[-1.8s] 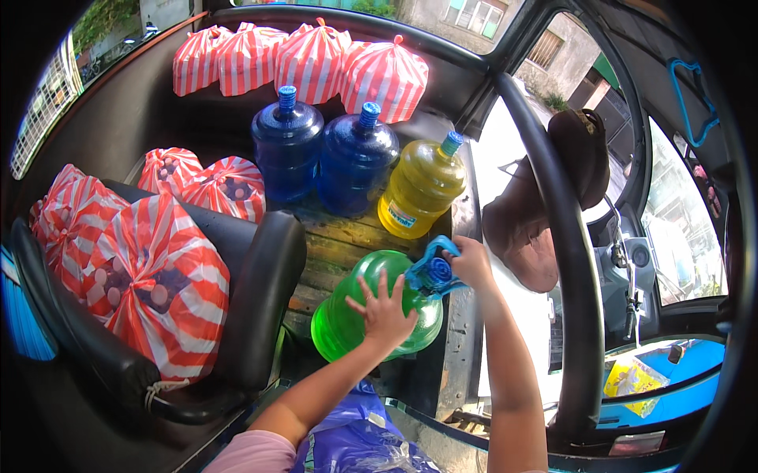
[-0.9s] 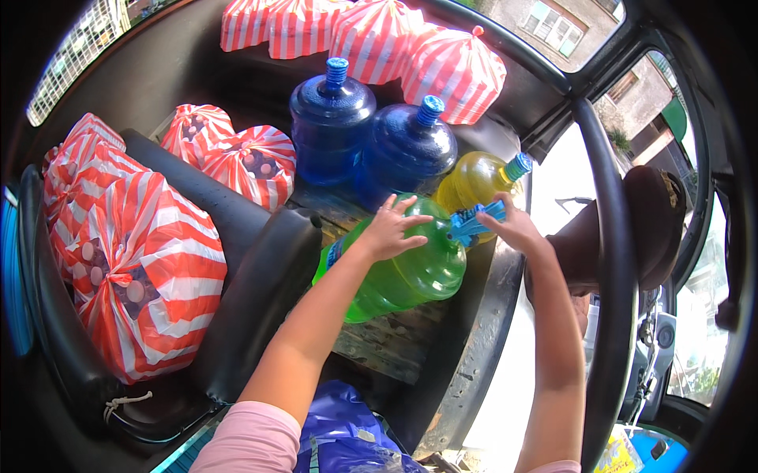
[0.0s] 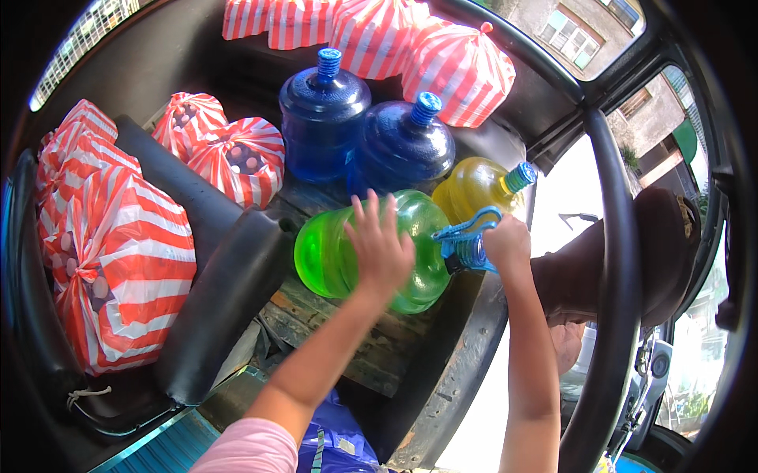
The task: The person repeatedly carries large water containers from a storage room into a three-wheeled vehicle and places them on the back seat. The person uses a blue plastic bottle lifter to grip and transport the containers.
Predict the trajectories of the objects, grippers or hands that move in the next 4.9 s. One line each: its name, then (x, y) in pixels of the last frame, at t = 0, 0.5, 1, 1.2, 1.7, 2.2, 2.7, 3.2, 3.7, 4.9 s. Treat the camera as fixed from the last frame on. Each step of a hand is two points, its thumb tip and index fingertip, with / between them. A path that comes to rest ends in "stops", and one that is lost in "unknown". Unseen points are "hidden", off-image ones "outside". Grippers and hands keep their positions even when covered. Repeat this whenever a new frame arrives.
green water jug: (377, 251) (348, 215) (346, 206) (346, 207) (346, 210) (351, 211) (332, 219) (326, 216) (346, 225) (330, 215)
blue plastic bottle lifter: (470, 242) (366, 181) (348, 158) (349, 146) (360, 164) (357, 168) (335, 165) (330, 158) (378, 188) (329, 168)
black padded armrest: (225, 305) (225, 305) (225, 305) (225, 305) (225, 305) (225, 305) (244, 290) (238, 304) (257, 315) (256, 333)
left hand: (408, 234)/(390, 201) (352, 250)/(343, 215) (361, 214)/(330, 189) (343, 204)/(323, 175) (337, 207)/(326, 182) (341, 213)/(329, 182) (269, 203)/(259, 201) (279, 224)/(254, 211) (301, 244)/(273, 226) (329, 270)/(303, 246)
right hand: (493, 228)/(500, 227) (373, 158)/(392, 155) (351, 142)/(362, 127) (353, 122)/(362, 101) (363, 126)/(395, 120) (412, 179)/(437, 162) (336, 182)/(352, 137) (333, 171)/(358, 147) (379, 193)/(413, 176) (331, 174)/(365, 147)

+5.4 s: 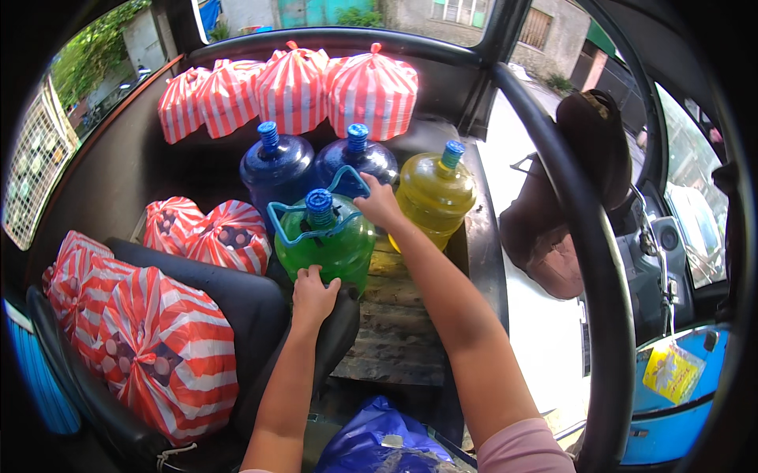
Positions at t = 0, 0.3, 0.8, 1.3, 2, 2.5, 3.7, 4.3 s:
blue plastic bottle lifter: (317, 210) (320, 210) (322, 194) (488, 297) outside outside hidden hidden
left hand: (335, 282)/(316, 268) (284, 243)/(276, 239) (292, 169)/(296, 173) (480, 313)/(471, 322) outside outside unknown
right hand: (356, 201)/(366, 174) (407, 338)/(409, 324) (445, 445)/(446, 437) (456, 401)/(473, 380) outside outside unknown

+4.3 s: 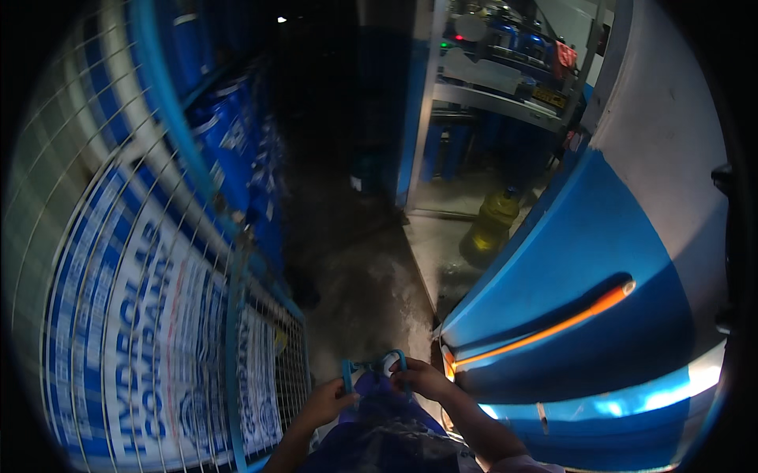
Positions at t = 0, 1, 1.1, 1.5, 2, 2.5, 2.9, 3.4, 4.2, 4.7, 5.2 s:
blue plastic bottle lifter: (373, 372) (444, 189) (457, 190) (500, 191) (504, 199) (504, 196) (506, 198) (503, 201) (496, 213) (485, 178) (408, 206)
yellow water jug: (494, 221) (494, 221) (494, 221) (494, 221) (494, 221) (494, 221) (494, 221) (493, 221) (490, 233) (476, 217) (399, 241)
left hand: (356, 400)/(351, 394) (436, 183)/(436, 185) (448, 183)/(448, 185) (493, 190)/(490, 190) (496, 196)/(495, 196) (497, 192)/(509, 196) (499, 193)/(504, 196) (496, 194)/(496, 197) (487, 202)/(488, 206) (483, 163)/(482, 169) (414, 189)/(417, 199)
right hand: (395, 375)/(388, 372) (451, 193)/(456, 191) (466, 194)/(469, 193) (509, 192)/(511, 192) (512, 199)/(512, 198) (493, 195)/(512, 193) (497, 195)/(508, 195) (498, 197)/(499, 200) (489, 205)/(490, 210) (480, 165)/(476, 174) (415, 194)/(409, 200)

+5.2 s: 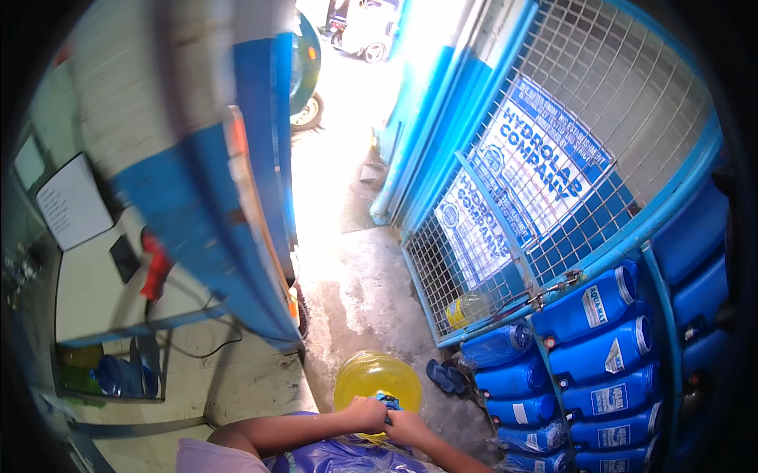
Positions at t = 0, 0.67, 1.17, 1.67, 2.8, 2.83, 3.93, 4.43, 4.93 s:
blue plastic bottle lifter: (386, 404) (435, 251) (395, 147) (347, 119) (194, 126) (190, 127) (114, 157) (107, 152) (107, 156)
yellow water jug: (377, 390) (412, 256) (384, 161) (338, 132) (187, 149) (183, 150) (116, 170) stops
left hand: (383, 428)/(373, 420) (428, 255)/(424, 257) (400, 156)/(394, 159) (352, 122)/(352, 126) (208, 120)/(208, 123) (202, 121)/(203, 124) (113, 157)/(115, 160) (107, 155)/(106, 152) (108, 158)/(109, 157)
right hand: (378, 425)/(383, 421) (426, 262)/(428, 264) (399, 155)/(401, 159) (354, 123)/(355, 126) (208, 120)/(209, 123) (202, 121)/(203, 124) (117, 159)/(118, 160) (108, 151)/(110, 151) (108, 154)/(110, 153)

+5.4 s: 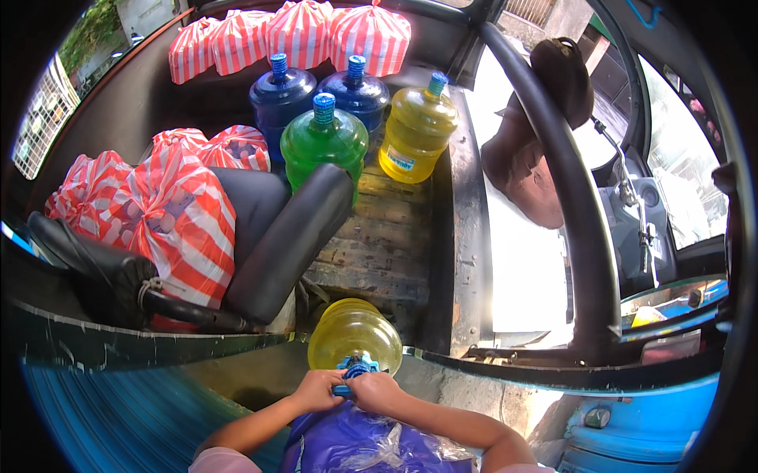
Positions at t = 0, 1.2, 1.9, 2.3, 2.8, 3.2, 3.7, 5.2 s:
blue plastic bottle lifter: (354, 376) (431, 230) (487, 192) (416, 136) (427, 145) (439, 132) stops
yellow water jug: (354, 342) (401, 265) (423, 204) (402, 179) (407, 182) (416, 176) (413, 179) (409, 181)
left hand: (344, 397)/(344, 386) (404, 286)/(368, 261) (440, 204)/(425, 176) (407, 170)/(393, 148) (416, 186)/(405, 157) (420, 164)/(417, 141) (411, 166)/(409, 145) (324, 190)/(301, 197)
right hand: (357, 394)/(356, 390) (448, 217)/(448, 206) (497, 177)/(512, 179) (418, 127)/(433, 125) (441, 133)/(449, 142) (449, 117)/(458, 123) (441, 133)/(449, 114) (407, 315)/(406, 296)

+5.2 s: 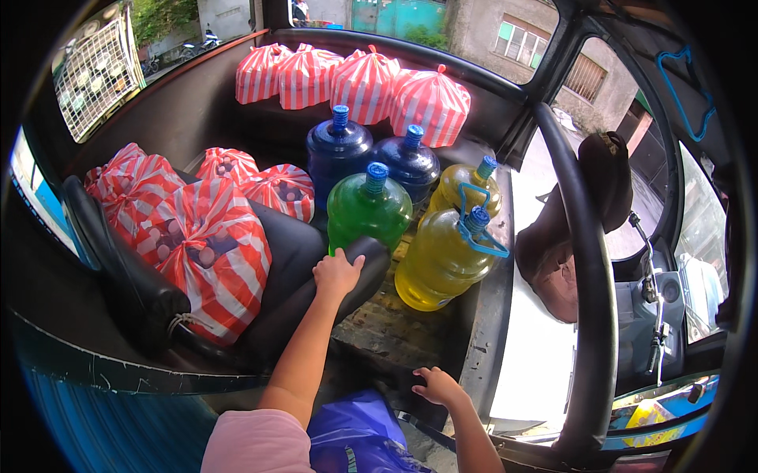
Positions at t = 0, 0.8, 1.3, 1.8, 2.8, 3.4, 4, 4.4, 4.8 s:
black padded armrest: (320, 302) (363, 346) (368, 385) (383, 406) hidden hidden hidden hidden hidden
left hand: (361, 257)/(337, 258) (410, 318)/(390, 313) (417, 385)/(398, 372) (442, 452)/(444, 449) (518, 458)/(518, 455) outside unknown
right hand: (412, 389)/(415, 371) (433, 345)/(406, 345) (422, 410)/(400, 409) (445, 472)/(440, 465) outside outside outside unknown

